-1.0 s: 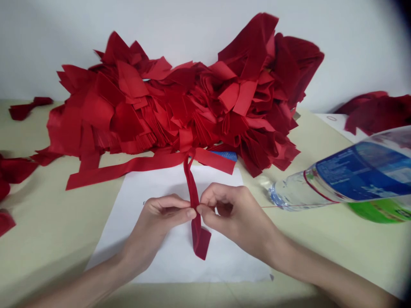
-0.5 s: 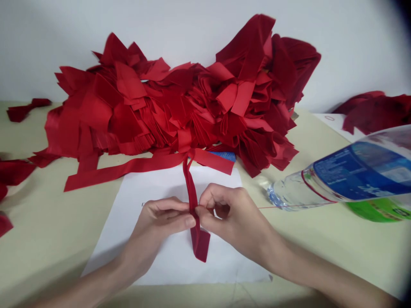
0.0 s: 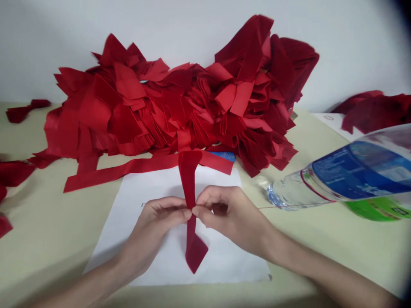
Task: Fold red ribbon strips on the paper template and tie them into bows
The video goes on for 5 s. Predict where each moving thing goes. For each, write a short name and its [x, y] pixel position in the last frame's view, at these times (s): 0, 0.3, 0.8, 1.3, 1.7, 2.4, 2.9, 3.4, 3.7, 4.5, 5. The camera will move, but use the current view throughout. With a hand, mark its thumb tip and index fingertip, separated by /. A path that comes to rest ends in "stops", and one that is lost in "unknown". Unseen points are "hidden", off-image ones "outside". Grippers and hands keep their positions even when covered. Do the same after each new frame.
dark red ribbon strip: [191, 211] [191, 212] [257, 297] [201, 229] [214, 278] [214, 272] [195, 227] [229, 305] [193, 229] [192, 229] [210, 288]
clear plastic water bottle with blue label: [351, 173] [351, 173] [351, 173] [361, 174] [360, 174] [362, 177] [354, 182] [358, 189] [358, 191] [363, 203] [363, 206]
left hand: [195, 211]/[194, 210] [194, 209]/[202, 213] outside [201, 238]/[206, 242] [206, 295]/[213, 290] [204, 281]/[209, 279] [198, 225]/[198, 234] outside [199, 222]/[196, 230] [201, 220]/[199, 230] [209, 285]/[205, 287]
right hand: [198, 209]/[200, 217] [201, 213]/[202, 220] [223, 288]/[220, 292] [209, 238]/[207, 253] [219, 256]/[215, 259] [218, 256]/[216, 266] [214, 237]/[216, 251] [217, 272]/[211, 288] [216, 236]/[214, 246] [219, 235]/[218, 247] [220, 252]/[214, 264]

